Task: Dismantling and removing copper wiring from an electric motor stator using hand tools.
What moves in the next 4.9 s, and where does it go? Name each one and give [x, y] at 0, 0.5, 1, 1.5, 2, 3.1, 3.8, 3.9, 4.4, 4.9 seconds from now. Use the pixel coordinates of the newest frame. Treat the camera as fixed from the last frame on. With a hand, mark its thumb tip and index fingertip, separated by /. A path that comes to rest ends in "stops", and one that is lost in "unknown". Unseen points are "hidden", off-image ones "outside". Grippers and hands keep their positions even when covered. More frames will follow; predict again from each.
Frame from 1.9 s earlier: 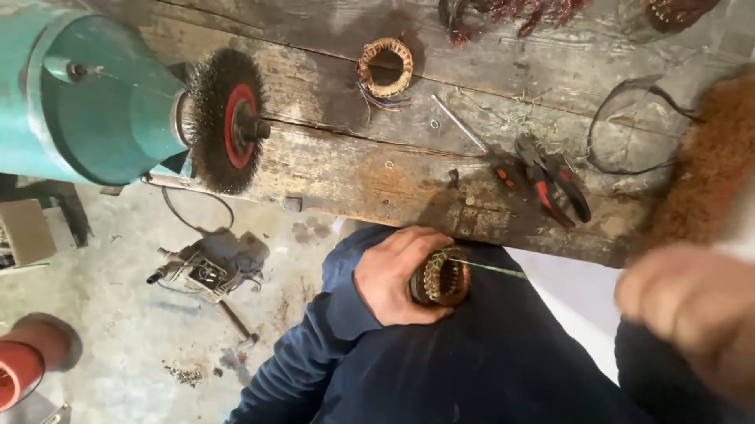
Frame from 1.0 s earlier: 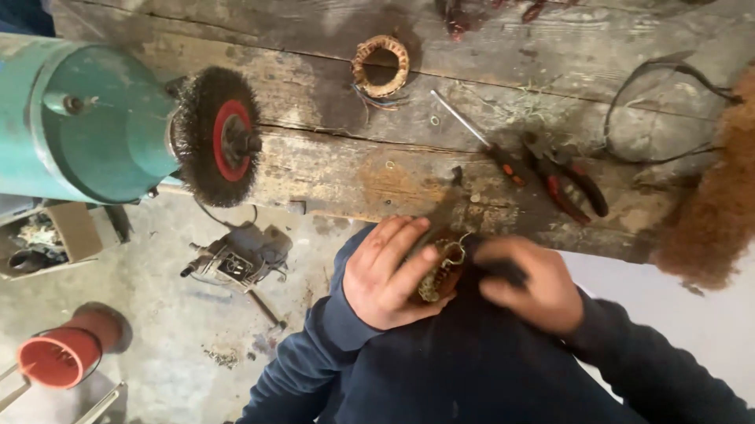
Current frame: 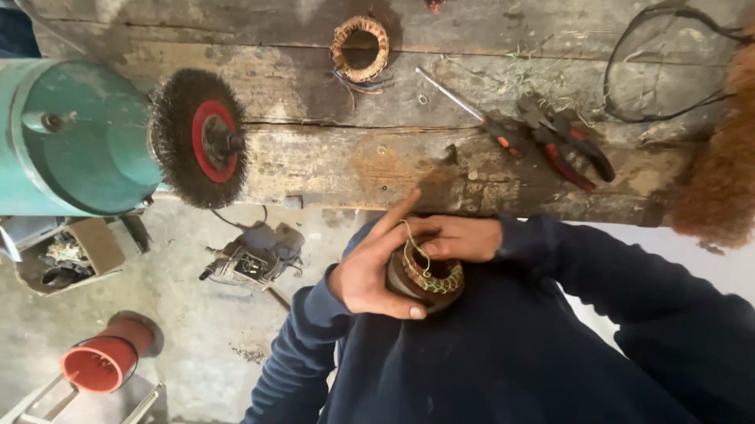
steel motor stator with copper windings: [425, 278] [416, 265] [394, 260] [395, 272] [407, 270] [417, 271] [417, 270] [419, 273] [424, 270] [388, 275]
screwdriver with black and orange handle: [475, 114] [468, 111] [548, 256] [541, 272] [524, 283] [524, 273] [526, 247] [512, 246] [459, 276] [443, 151]
pale green lacing string: [414, 250] [409, 239] [381, 239] [383, 253] [387, 247] [414, 222] [420, 231] [422, 232] [434, 229] [372, 241]
left hand: [420, 317]/[432, 221] [415, 307]/[425, 221] [416, 293]/[391, 231] [415, 312]/[394, 256] [408, 287]/[413, 266] [415, 238]/[423, 240] [413, 242]/[422, 233] [416, 237]/[426, 235] [425, 233]/[439, 237] [369, 239]/[379, 247]
right hand: [425, 253]/[398, 240] [484, 140]/[506, 117] [579, 279]/[565, 241] [570, 284]/[549, 258] [561, 291]/[540, 268] [564, 284]/[545, 260] [577, 256]/[543, 232] [540, 259]/[507, 236] [473, 252]/[465, 243] [465, 196]/[462, 163]

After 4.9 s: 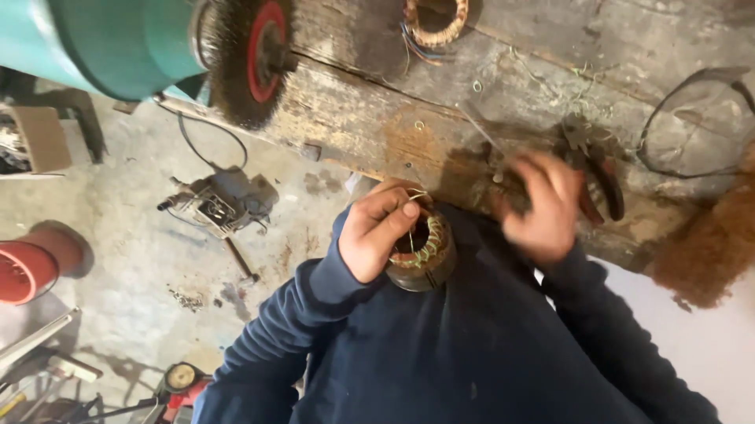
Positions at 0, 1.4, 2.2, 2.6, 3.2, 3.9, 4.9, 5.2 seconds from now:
steel motor stator with copper windings: [421, 251] [417, 221] [416, 244] [426, 267] [455, 233] [458, 236] [452, 239] [480, 211]
pale green lacing string: [414, 212] [437, 279] [392, 201] [381, 200] [403, 238] [489, 228] [453, 204] [456, 164]
left hand: [413, 209]/[418, 220] [459, 419]/[433, 407] [350, 84]/[356, 103] [310, 53]/[319, 89] [380, 273]/[360, 262] [495, 238]/[478, 248] [412, 137]/[414, 169] [335, 205]/[327, 189]
right hand: [499, 197]/[510, 162] [426, 253]/[404, 190] [428, 284]/[407, 206] [442, 299]/[414, 226] [459, 276]/[450, 196] [459, 278]/[449, 195] [456, 278]/[447, 201] [492, 236]/[481, 175]

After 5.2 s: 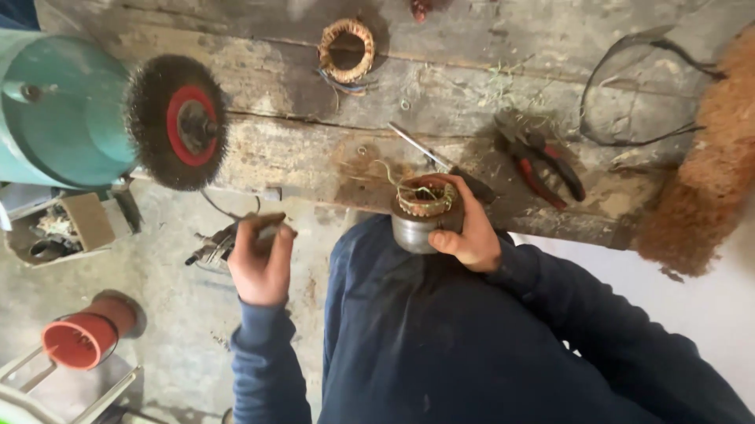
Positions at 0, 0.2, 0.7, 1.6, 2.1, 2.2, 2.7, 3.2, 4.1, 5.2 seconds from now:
steel motor stator with copper windings: [425, 216] [404, 219] [380, 260] [393, 255] [393, 255] [392, 255] [390, 259] [394, 255] [394, 256] [399, 262]
screwdriver with black and orange handle: [444, 163] [444, 163] [443, 161] [505, 269] [505, 273] [504, 273] [495, 277] [465, 260] [448, 157] [431, 150]
pale green lacing string: [392, 177] [377, 174] [351, 201] [367, 196] [365, 194] [365, 194] [369, 201] [372, 198] [383, 200] [427, 264]
left hand: [298, 236]/[290, 222] [381, 284]/[348, 198] [375, 277]/[384, 217] [386, 270]/[396, 220] [390, 273]/[394, 220] [392, 276]/[393, 220] [396, 286]/[389, 223] [396, 279]/[391, 221] [394, 286]/[390, 214] [405, 311]/[383, 184]
right hand: [432, 239]/[425, 179] [406, 252]/[409, 179] [480, 179]/[487, 146] [547, 292]/[523, 263] [540, 295]/[520, 266] [542, 295]/[522, 269] [523, 300]/[510, 276] [494, 279]/[479, 252] [456, 184]/[475, 168] [450, 252]/[454, 278]

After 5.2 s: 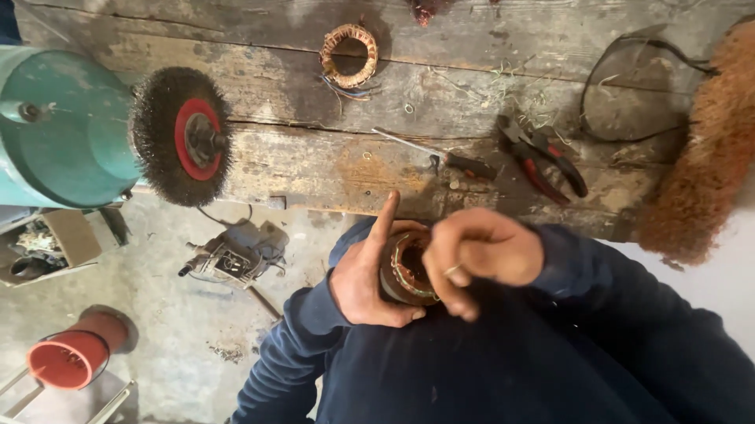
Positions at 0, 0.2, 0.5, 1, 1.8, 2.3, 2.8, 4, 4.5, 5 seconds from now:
steel motor stator with copper windings: [409, 269] [427, 281] [389, 261] [392, 261] [396, 257] [409, 247] [353, 273] [378, 277] [380, 270] [381, 267]
screwdriver with black and orange handle: [436, 153] [436, 153] [436, 153] [436, 153] [436, 153] [436, 153] [415, 160] [468, 278] [468, 277] [464, 271]
pale green lacing string: [449, 271] [430, 244] [456, 272] [424, 217] [401, 202] [410, 194] [339, 222] [321, 221] stops
left hand: [416, 316]/[390, 191] [427, 331]/[402, 198] [399, 301]/[373, 193] [398, 294]/[392, 210] [386, 276]/[392, 212] [401, 261]/[401, 204] [317, 289]/[342, 227] [369, 304]/[376, 238] [386, 301]/[371, 238] [392, 296]/[371, 236]
right hand: [475, 259]/[474, 283] [405, 138]/[406, 161] [621, 258]/[612, 282] [515, 29]/[515, 123] [470, 51]/[470, 36] [532, 168]/[534, 164] [445, 177]/[446, 153] [516, 286]/[503, 267] [513, 291]/[503, 279] [512, 292]/[483, 266]

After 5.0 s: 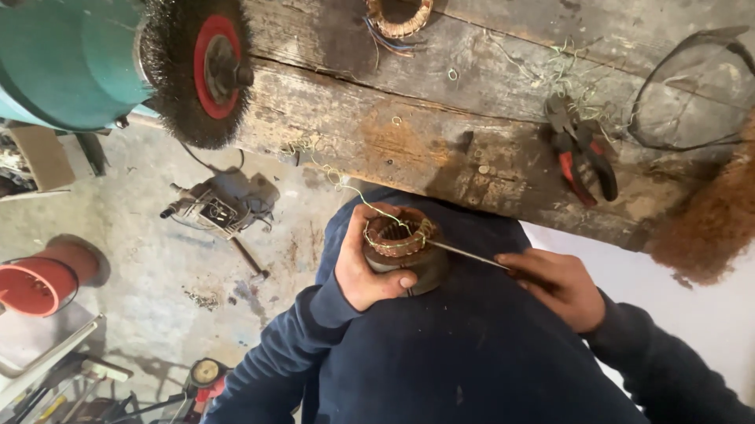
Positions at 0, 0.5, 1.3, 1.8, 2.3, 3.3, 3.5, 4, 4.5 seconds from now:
steel motor stator with copper windings: [405, 249] [407, 247] [393, 238] [400, 251] [384, 253] [416, 262] [414, 259] [381, 240] [391, 265]
screwdriver with black and orange handle: [498, 265] [484, 249] [489, 164] [452, 149] [452, 149] [452, 149] [460, 147] [471, 145] [538, 240]
pale green lacing string: [344, 184] [341, 188] [330, 193] [368, 216] [361, 219] [466, 205] [415, 220] [350, 184] [334, 175]
left hand: [415, 281]/[396, 214] [414, 277]/[397, 212] [376, 265]/[377, 196] [414, 296]/[406, 210] [396, 299]/[379, 170] [421, 301]/[427, 220] [414, 293]/[430, 239] [351, 253]/[381, 187] [363, 268]/[408, 216]
right hand: [527, 289]/[504, 259] [510, 265]/[496, 244] [492, 191]/[503, 162] [417, 268]/[411, 230] [401, 280]/[413, 244] [509, 83]/[501, 102] [358, 95]/[340, 93] [482, 164]/[500, 128] [547, 234]/[548, 213]

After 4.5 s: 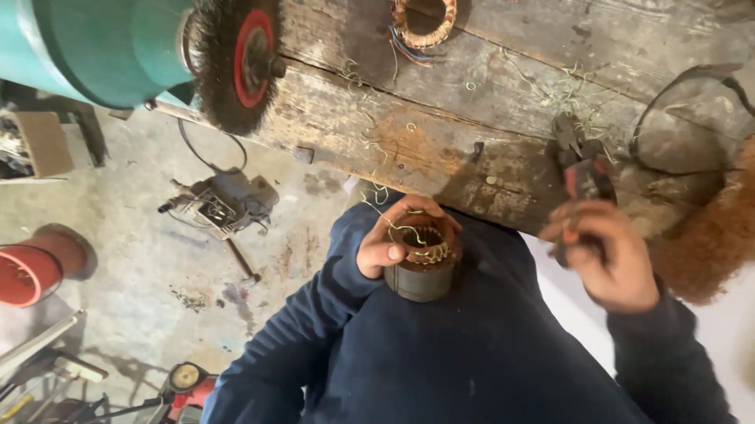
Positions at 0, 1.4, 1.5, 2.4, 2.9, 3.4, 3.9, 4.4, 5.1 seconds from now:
steel motor stator with copper windings: [421, 254] [413, 244] [413, 246] [409, 235] [410, 239] [397, 222] [423, 235] [429, 246] [450, 250]
screwdriver with black and orange handle: [563, 241] [513, 285] [511, 279] [483, 234] [517, 170] [512, 151] stops
pale green lacing string: [376, 165] [373, 191] [373, 190] [370, 171] [357, 187] [358, 220] [369, 195] [406, 184] [456, 228]
left hand: [396, 254]/[439, 211] [412, 273]/[415, 210] [410, 274]/[414, 211] [377, 241]/[399, 187] [405, 263]/[406, 198] [416, 255]/[380, 186] [437, 269]/[405, 171] [437, 281]/[435, 175] [445, 283]/[469, 228]
right hand: [568, 240]/[570, 220] [544, 296]/[520, 275] [533, 297]/[508, 275] [500, 258]/[491, 240] [518, 200]/[530, 187] [449, 237]/[455, 226] [444, 266]/[439, 242] [451, 246]/[459, 258] [377, 106]/[379, 137]

